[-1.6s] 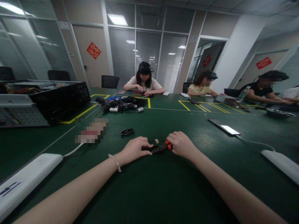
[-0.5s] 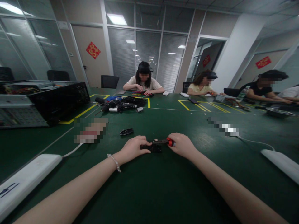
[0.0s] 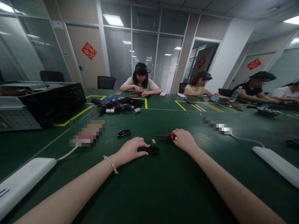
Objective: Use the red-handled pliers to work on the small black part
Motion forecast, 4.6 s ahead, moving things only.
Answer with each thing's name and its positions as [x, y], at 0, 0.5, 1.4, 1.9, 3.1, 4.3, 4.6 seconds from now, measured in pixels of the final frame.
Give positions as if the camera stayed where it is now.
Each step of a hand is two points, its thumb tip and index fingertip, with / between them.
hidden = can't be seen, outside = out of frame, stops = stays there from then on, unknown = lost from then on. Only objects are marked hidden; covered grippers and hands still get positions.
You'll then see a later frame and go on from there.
red-handled pliers: [171, 136] [169, 135] [168, 135] [162, 141] [159, 146] stops
right hand: [175, 139]/[174, 135] [172, 138]/[170, 134] [172, 139]/[169, 134] [166, 142]/[161, 134] [164, 145]/[160, 143] stops

